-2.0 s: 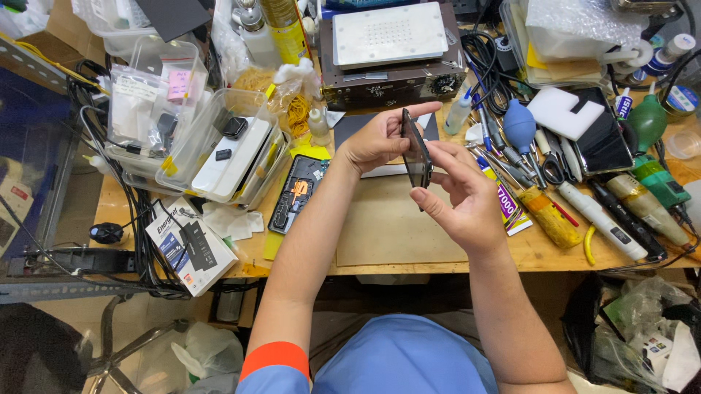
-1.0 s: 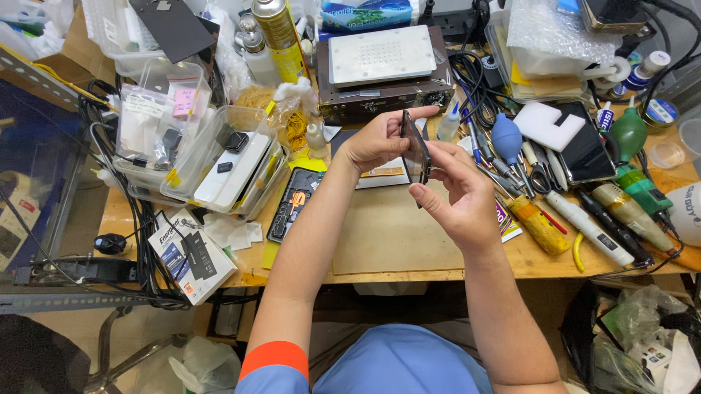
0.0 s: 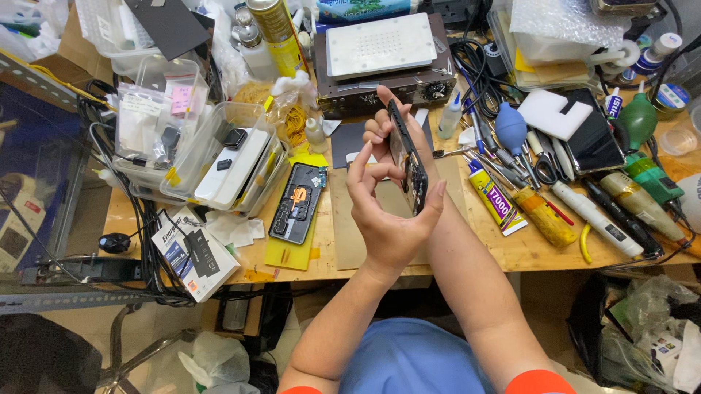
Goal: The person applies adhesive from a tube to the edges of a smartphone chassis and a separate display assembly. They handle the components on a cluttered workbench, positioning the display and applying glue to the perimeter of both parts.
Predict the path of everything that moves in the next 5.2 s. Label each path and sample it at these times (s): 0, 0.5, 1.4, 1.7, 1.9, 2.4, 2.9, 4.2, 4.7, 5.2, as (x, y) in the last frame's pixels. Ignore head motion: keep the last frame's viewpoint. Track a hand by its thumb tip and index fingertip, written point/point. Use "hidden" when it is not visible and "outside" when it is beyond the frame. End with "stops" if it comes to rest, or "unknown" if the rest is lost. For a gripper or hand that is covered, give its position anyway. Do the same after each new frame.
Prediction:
black smartphone chassis: (407, 155) (394, 156) (393, 155) (403, 167) (405, 190) (399, 203) (401, 201) (406, 201) stops
left hand: (444, 186)/(364, 143) (428, 178)/(348, 143) (426, 175)/(352, 142) (389, 175)/(393, 166) (388, 195)/(395, 186) (390, 207)/(394, 187) (392, 206)/(393, 188) (398, 205)/(401, 189) (408, 199)/(396, 193) (406, 201)/(396, 194)
right hand: (406, 102)/(378, 91) (394, 105)/(367, 95) (392, 114)/(379, 127) (443, 139)/(441, 119) (428, 192)/(434, 179) (404, 207)/(410, 193) (405, 204)/(412, 194) (406, 208)/(418, 175) (411, 200)/(415, 188) (411, 207)/(435, 162)

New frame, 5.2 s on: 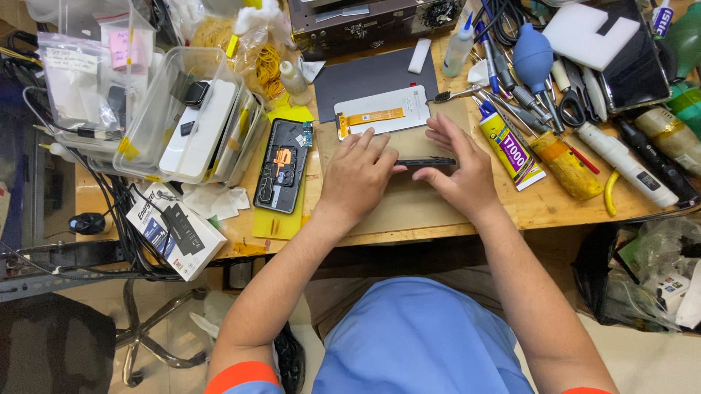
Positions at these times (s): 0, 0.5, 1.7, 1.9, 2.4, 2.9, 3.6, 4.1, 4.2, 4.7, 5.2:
black smartphone chassis: (410, 163) (408, 159) (410, 158) (410, 158) (408, 157) (400, 120) (403, 115) (385, 103) (382, 103) (378, 95) (390, 87)
left hand: (404, 163)/(393, 154) (399, 161)/(388, 154) (400, 158)/(387, 155) (400, 159)/(388, 155) (397, 158)/(385, 154) (387, 130)/(374, 141) (411, 171)/(364, 71) (400, 155)/(339, 55) (397, 153)/(335, 56) (395, 147)/(330, 47) (408, 143)/(344, 35)
right hand: (411, 171)/(439, 115) (414, 163)/(419, 148) (408, 158)/(413, 147) (408, 158)/(412, 147) (408, 159)/(412, 136) (408, 131)/(409, 126) (390, 122)/(381, 108) (376, 123)/(367, 103) (373, 121)/(366, 101) (371, 116)/(367, 97) (380, 106)/(375, 79)

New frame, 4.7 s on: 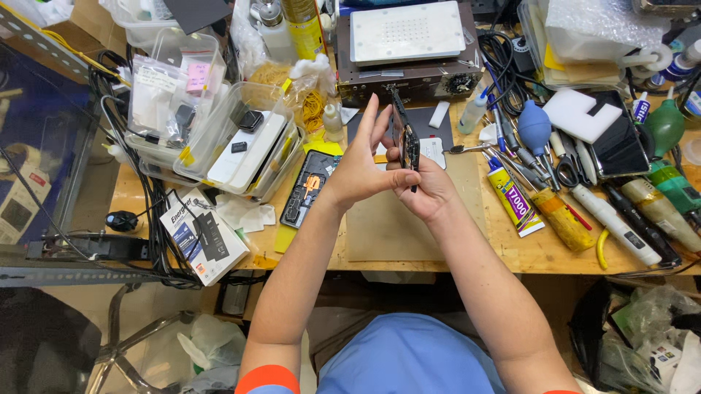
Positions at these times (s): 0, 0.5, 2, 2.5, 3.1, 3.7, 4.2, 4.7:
black smartphone chassis: (405, 139) (418, 134) (422, 204) (424, 202) (423, 201) (430, 164) (418, 148) (416, 144)
left hand: (420, 181)/(372, 98) (432, 178)/(386, 90) (418, 208)/(415, 194) (419, 206)/(413, 191) (418, 207)/(413, 195) (421, 172)/(427, 169) (430, 201)/(392, 108) (428, 188)/(388, 101)
right hand: (396, 156)/(393, 141) (405, 149)/(404, 127) (424, 203)/(429, 194) (423, 202)/(428, 189) (421, 203)/(428, 189) (433, 167)/(433, 177) (405, 172)/(393, 152) (405, 165)/(392, 144)

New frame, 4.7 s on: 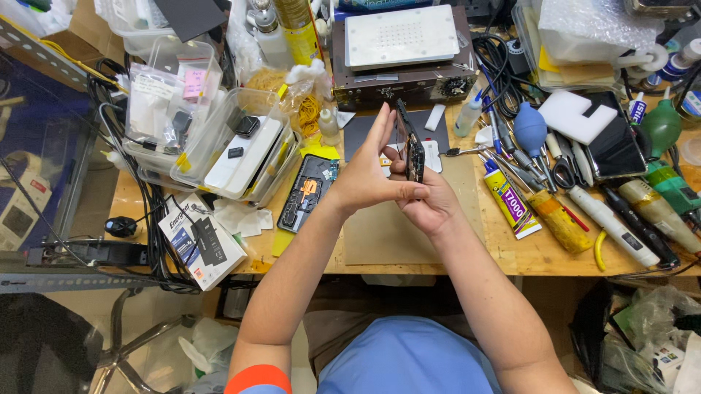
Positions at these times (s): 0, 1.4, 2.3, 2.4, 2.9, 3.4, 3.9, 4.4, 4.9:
black smartphone chassis: (411, 148) (415, 167) (426, 190) (426, 191) (417, 195) (431, 225) (426, 212) (430, 207) (430, 207)
yellow and purple T7000 glue tube: (510, 202) (510, 202) (510, 202) (510, 202) (510, 202) (510, 202) (512, 207) (540, 187) (499, 150)
left hand: (422, 191)/(382, 106) (427, 210)/(392, 130) (399, 230)/(388, 153) (399, 230)/(384, 150) (398, 183)/(405, 174) (403, 232)/(402, 187) (399, 241)/(395, 195) (396, 235)/(384, 175) (395, 235)/(377, 195)
right hand: (400, 169)/(387, 148) (403, 190)/(394, 169) (425, 194)/(434, 196) (424, 196)/(434, 197) (418, 202)/(426, 202) (424, 203)/(417, 205) (509, 185)/(491, 175) (522, 182)/(537, 174) (482, 156)/(493, 156)

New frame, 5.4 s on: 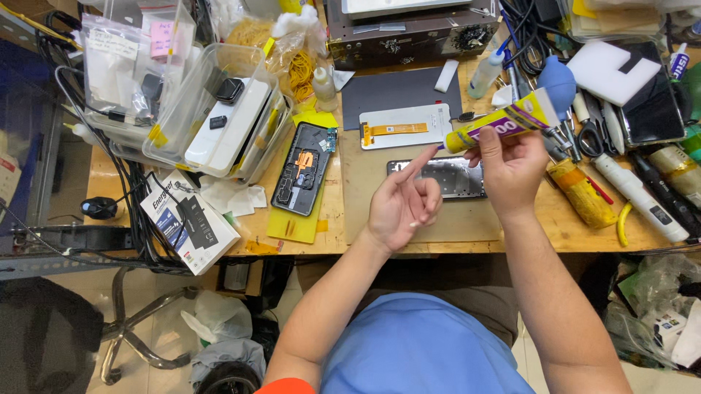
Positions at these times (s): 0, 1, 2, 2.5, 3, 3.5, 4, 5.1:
yellow and purple T7000 glue tube: (502, 124) (479, 117) (438, 169) (436, 168) stops
left hand: (410, 167)/(437, 146) (398, 172)/(386, 200) (398, 207)/(374, 143) (398, 205)/(374, 148) stops
right hand: (487, 130)/(495, 130) (465, 116)/(477, 112) (424, 169)/(428, 157) (423, 167)/(426, 157) (422, 165)/(427, 156) (424, 165)/(428, 156) (419, 167)/(424, 159) (420, 172)/(426, 163)

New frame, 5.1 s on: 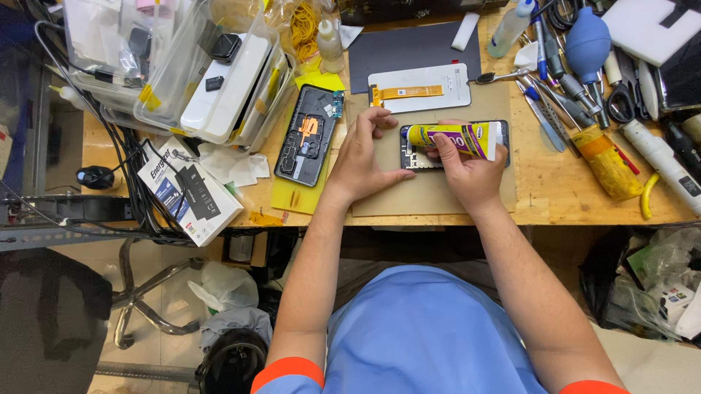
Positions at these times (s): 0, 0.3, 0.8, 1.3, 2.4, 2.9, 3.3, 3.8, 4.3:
yellow and purple T7000 glue tube: (451, 138) (452, 137) (452, 136) (454, 139) (454, 142) (456, 144) (456, 143) (459, 146) (456, 153)
right hand: (436, 138)/(443, 130) (435, 136)/(442, 129) (435, 135)/(441, 128) (436, 139)/(442, 133) (437, 141)/(441, 137) (440, 139)/(442, 140) (436, 142)/(443, 136) (439, 143)/(447, 137) (438, 154)/(443, 145)

